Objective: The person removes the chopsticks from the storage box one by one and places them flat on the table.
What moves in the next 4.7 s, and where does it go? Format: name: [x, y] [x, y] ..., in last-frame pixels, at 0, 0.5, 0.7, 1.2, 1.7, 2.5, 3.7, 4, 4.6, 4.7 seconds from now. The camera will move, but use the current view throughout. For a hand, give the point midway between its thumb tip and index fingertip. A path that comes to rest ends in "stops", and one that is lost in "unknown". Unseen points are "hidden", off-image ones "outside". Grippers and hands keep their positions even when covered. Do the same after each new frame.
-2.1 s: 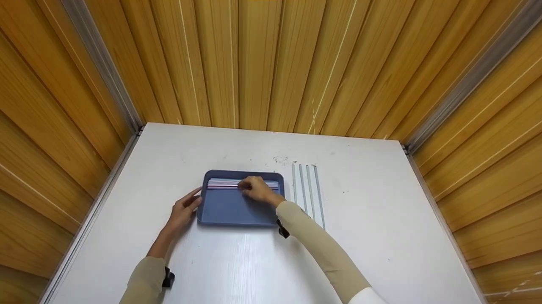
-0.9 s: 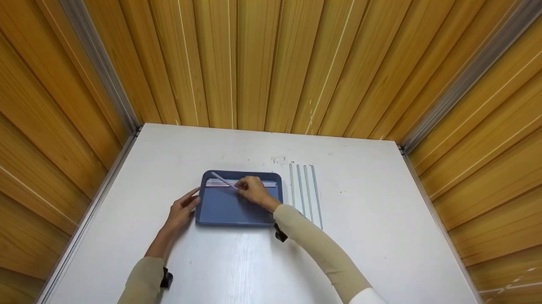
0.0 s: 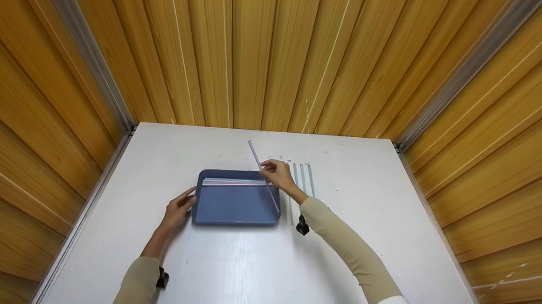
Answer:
purple chopstick: [263, 177] [295, 175] [308, 179] [325, 192] stops
right hand: [265, 172] [298, 171] [310, 174] [329, 187] [324, 189] [325, 190] [265, 178] [244, 186] [237, 190] [239, 191]

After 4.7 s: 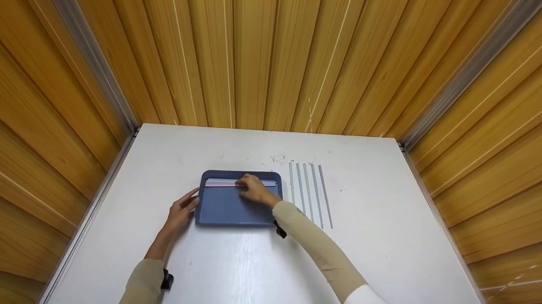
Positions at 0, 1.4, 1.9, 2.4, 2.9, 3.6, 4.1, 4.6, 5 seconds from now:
pink chopstick: [240, 185] [239, 193] [241, 188] [247, 182] [261, 178] [286, 175] [304, 177] [325, 186] [333, 193]
right hand: [241, 191] [238, 194] [241, 188] [247, 179] [260, 174] [286, 170] [307, 171] [327, 179] [335, 186]

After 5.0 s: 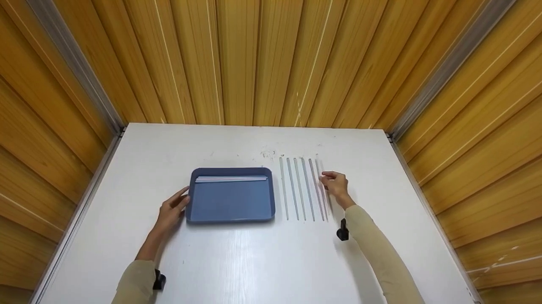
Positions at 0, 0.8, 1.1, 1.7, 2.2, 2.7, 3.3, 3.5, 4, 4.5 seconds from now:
right hand: [325, 179] [328, 185] [327, 184] [327, 184] [329, 180] [309, 167] [261, 169] [248, 175] [233, 187] [232, 187]

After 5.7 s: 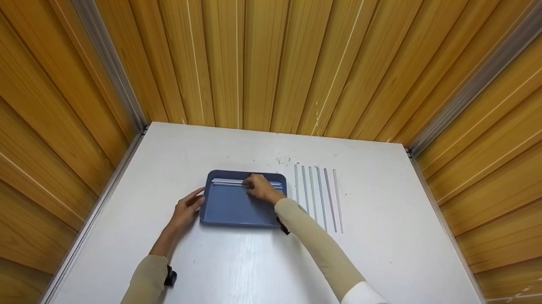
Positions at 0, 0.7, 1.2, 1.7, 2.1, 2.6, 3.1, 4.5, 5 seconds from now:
light blue chopstick: [246, 185] [247, 195] [247, 195] [249, 187] [262, 176] [311, 167] [342, 170] [350, 202] [348, 202]
right hand: [250, 190] [247, 196] [247, 195] [248, 187] [261, 173] [311, 161] [345, 166] [352, 195] [351, 197]

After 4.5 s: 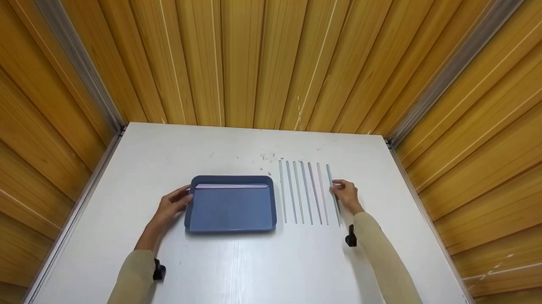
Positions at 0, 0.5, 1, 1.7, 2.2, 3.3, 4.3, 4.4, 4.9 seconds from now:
pink chopstick: [231, 187] [231, 187] [231, 187] [231, 187] [231, 187] [231, 188] [229, 200] stops
right hand: [336, 187] [335, 189] [335, 190] [322, 173] [271, 165] [230, 193] [225, 202] stops

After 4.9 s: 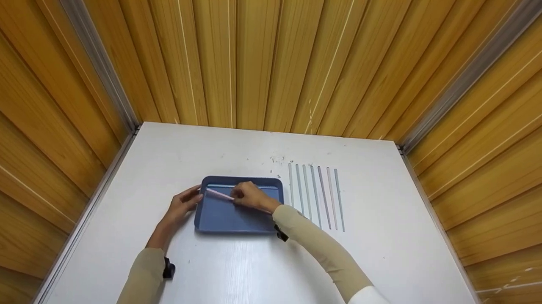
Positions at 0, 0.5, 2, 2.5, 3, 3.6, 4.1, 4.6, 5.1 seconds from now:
pink chopstick: [240, 201] [244, 195] [301, 181] [330, 186] [345, 196] [352, 203] stops
right hand: [236, 201] [242, 192] [302, 173] [331, 179] [347, 188] [354, 195] [351, 193] [352, 189] [329, 179]

